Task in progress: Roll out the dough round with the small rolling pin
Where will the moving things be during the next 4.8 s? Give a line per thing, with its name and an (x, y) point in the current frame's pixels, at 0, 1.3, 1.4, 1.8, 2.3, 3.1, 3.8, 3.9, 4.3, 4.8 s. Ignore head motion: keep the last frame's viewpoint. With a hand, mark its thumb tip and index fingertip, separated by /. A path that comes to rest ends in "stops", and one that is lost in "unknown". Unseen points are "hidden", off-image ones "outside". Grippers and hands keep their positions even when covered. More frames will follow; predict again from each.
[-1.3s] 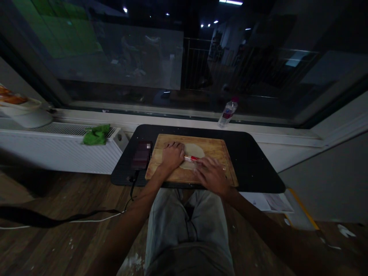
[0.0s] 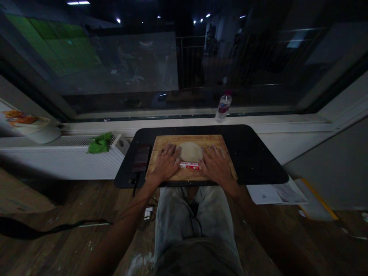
small wooden rolling pin with red label: (191, 166) (193, 160) (192, 163) (191, 166) (191, 168) (191, 158) (192, 160) (193, 158) (190, 157) (188, 165)
left hand: (177, 158)/(180, 148) (176, 152)/(179, 144) (176, 155)/(178, 147) (176, 160)/(178, 151) (176, 162)/(178, 151) (176, 154)/(174, 145) (179, 155)/(179, 146) (178, 151)/(180, 142) (179, 144)/(182, 138) (175, 151)/(179, 141)
right hand: (201, 159)/(201, 148) (199, 150)/(199, 141) (199, 153)/(199, 144) (199, 159)/(201, 147) (200, 162)/(201, 150) (195, 145)/(195, 136) (199, 151)/(199, 141) (198, 147)/(199, 138) (199, 150)/(200, 140) (196, 162)/(199, 149)

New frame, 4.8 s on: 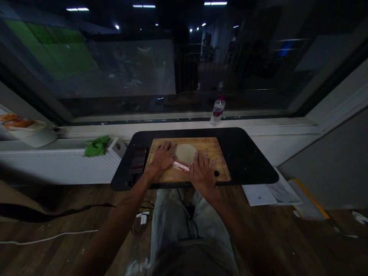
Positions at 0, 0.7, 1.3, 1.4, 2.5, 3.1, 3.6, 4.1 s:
small wooden rolling pin with red label: (185, 167) (186, 162) (187, 158) (187, 158) (187, 157) (186, 151) (188, 156) (187, 161)
left hand: (172, 154)/(176, 144) (175, 146)/(175, 140) (175, 148)/(173, 142) (175, 150)/(174, 143) (172, 147)/(174, 144) (173, 139)/(174, 134) (173, 145)/(173, 138) (173, 156)/(174, 147)
right hand: (192, 164)/(195, 152) (193, 153)/(194, 143) (190, 144)/(189, 137) (191, 146)/(190, 138) (196, 144)/(195, 139) (196, 131)/(194, 133) (192, 142)/(192, 137) (193, 154)/(192, 146)

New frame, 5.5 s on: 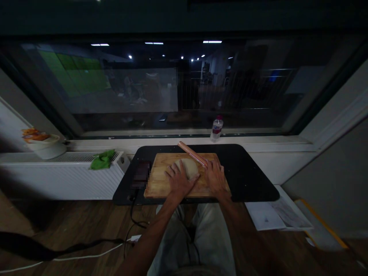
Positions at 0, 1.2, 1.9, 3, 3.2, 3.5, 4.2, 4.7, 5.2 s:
small wooden rolling pin with red label: (198, 158) (191, 164) (187, 172) (186, 168) (187, 170) (187, 172) (188, 179) (187, 178) (187, 171)
left hand: (196, 174)/(179, 161) (171, 157)/(173, 159) (175, 163)/(174, 160) (173, 155)/(172, 156) (174, 158)/(174, 154) (174, 164)/(175, 157) (172, 177)/(173, 169) (173, 175)/(172, 166) (174, 161)/(174, 153)
right hand: (206, 166)/(205, 162) (202, 170)/(199, 163) (196, 164)/(193, 160) (193, 158)/(193, 152) (193, 161)/(194, 154) (195, 164)/(196, 157) (196, 178)/(197, 168) (196, 176)/(197, 166) (194, 162)/(194, 154)

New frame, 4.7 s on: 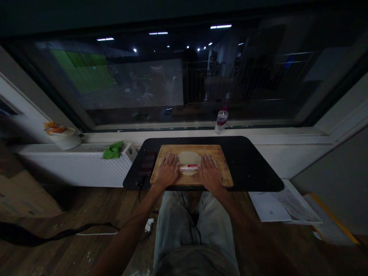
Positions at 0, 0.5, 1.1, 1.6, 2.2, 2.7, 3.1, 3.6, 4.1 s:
small wooden rolling pin with red label: (191, 168) (190, 162) (191, 156) (192, 157) (196, 163) (200, 166) (193, 163) (192, 163) (193, 167)
left hand: (177, 164)/(177, 157) (179, 152)/(179, 145) (180, 142)/(180, 135) (180, 150)/(181, 143) (191, 165)/(190, 156) (196, 172)/(195, 164) (186, 158)/(186, 152) (183, 149)/(182, 145) (182, 161)/(185, 154)
right hand: (200, 166)/(201, 157) (197, 153)/(198, 146) (195, 142)/(196, 138) (192, 144)/(191, 138) (200, 155)/(197, 148) (204, 159)/(203, 151) (199, 153)/(196, 145) (199, 154)/(198, 147) (200, 165)/(201, 155)

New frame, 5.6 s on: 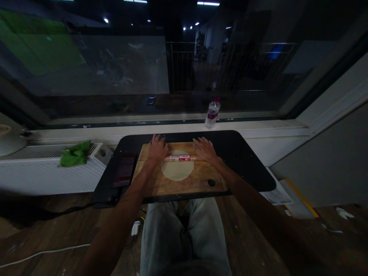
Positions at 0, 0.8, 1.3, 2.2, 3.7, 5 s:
small wooden rolling pin with red label: (182, 158) (183, 164) (183, 169) (182, 164) (182, 169) (197, 150)
left hand: (166, 144)/(166, 138) (166, 155)/(167, 145) (166, 163)/(164, 151) (167, 153)/(165, 143) (167, 164)/(166, 152) (191, 170)/(175, 154)
right hand: (195, 144)/(193, 139) (194, 157)/(193, 149) (196, 166)/(197, 156) (192, 155)/(193, 146) (193, 167)/(192, 153) (208, 157)/(207, 151)

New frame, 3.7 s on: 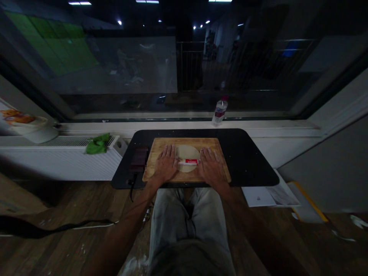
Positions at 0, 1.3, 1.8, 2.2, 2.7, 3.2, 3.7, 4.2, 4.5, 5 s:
small wooden rolling pin with red label: (190, 162) (204, 145) (204, 146) (203, 146) (198, 151) (193, 155) (190, 152) (192, 156) (192, 161) (192, 167)
left hand: (176, 157)/(175, 146) (198, 163)/(183, 148) (188, 163)/(185, 150) (190, 160)/(189, 149) (178, 146)/(179, 145) (176, 151)/(180, 144) (178, 138)/(178, 135) (178, 149)/(179, 138) (177, 153)/(177, 143) (175, 161)/(177, 150)
right hand: (200, 160)/(200, 148) (215, 153)/(213, 147) (215, 153)/(214, 147) (214, 153)/(212, 147) (209, 155)/(206, 150) (204, 151)/(201, 152) (201, 142)/(200, 134) (202, 150)/(202, 139) (203, 157)/(204, 147) (201, 172)/(204, 159)

